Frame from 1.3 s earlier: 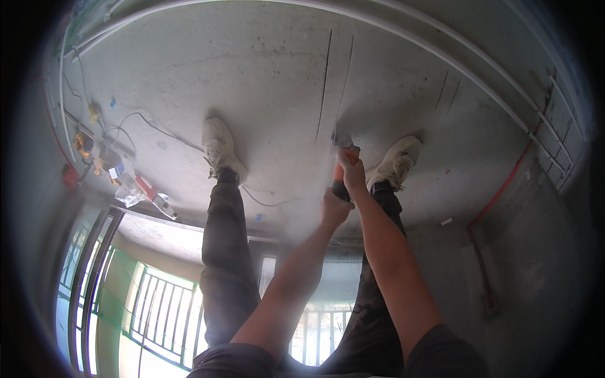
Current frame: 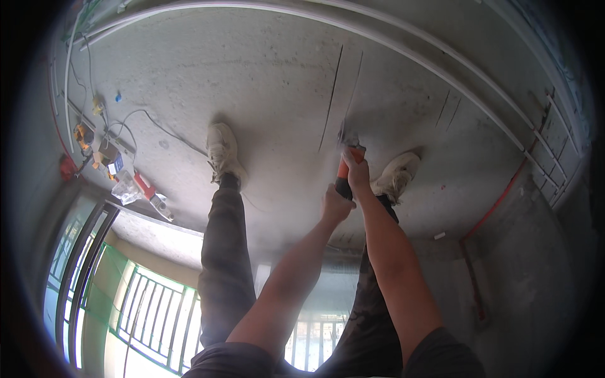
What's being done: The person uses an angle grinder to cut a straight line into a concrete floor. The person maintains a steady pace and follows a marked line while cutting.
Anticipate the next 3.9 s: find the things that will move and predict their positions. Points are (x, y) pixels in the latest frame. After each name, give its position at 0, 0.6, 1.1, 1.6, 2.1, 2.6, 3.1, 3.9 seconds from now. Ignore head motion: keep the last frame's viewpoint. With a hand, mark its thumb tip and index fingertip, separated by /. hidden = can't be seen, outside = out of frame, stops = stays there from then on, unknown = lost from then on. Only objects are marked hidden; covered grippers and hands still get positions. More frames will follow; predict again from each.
orange and black angle grinder: (348, 163) (353, 155) (354, 154) (357, 151) (357, 147) (360, 139) (359, 138) (362, 132)
left hand: (354, 205)/(340, 193) (357, 199)/(342, 185) (359, 196)/(345, 185) (362, 193)/(349, 181) (362, 191)/(349, 181) (368, 183)/(352, 168) (368, 182)/(352, 168) (367, 178)/(353, 168)
right hand: (345, 150)/(346, 156) (349, 143)/(350, 150) (351, 140)/(350, 145) (355, 137)/(356, 143) (356, 133)/(354, 140) (359, 124)/(357, 128) (358, 123)/(359, 127) (360, 117)/(360, 125)

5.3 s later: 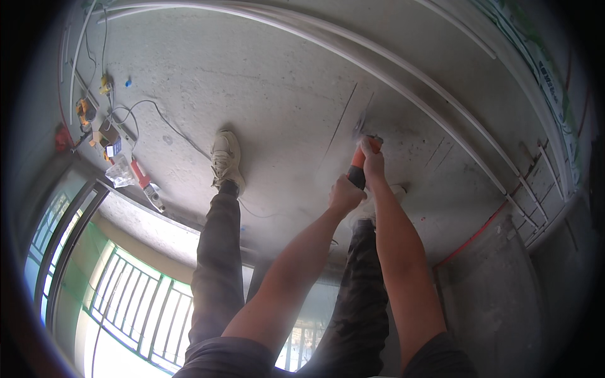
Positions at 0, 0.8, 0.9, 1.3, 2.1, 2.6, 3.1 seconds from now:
orange and black angle grinder: (362, 155) (366, 148) (366, 148) (367, 146) (370, 142) (373, 137) (374, 135)
left hand: (362, 197)/(351, 184) (369, 191)/(354, 177) (368, 191)/(353, 177) (370, 189)/(355, 176) (373, 184)/(359, 171) (375, 181)/(360, 168) (377, 180)/(362, 167)
right hand: (365, 138)/(362, 145) (370, 133)/(367, 143) (369, 132)/(366, 142) (371, 129)/(368, 138) (374, 124)/(369, 131) (376, 121)/(372, 129) (379, 119)/(375, 127)

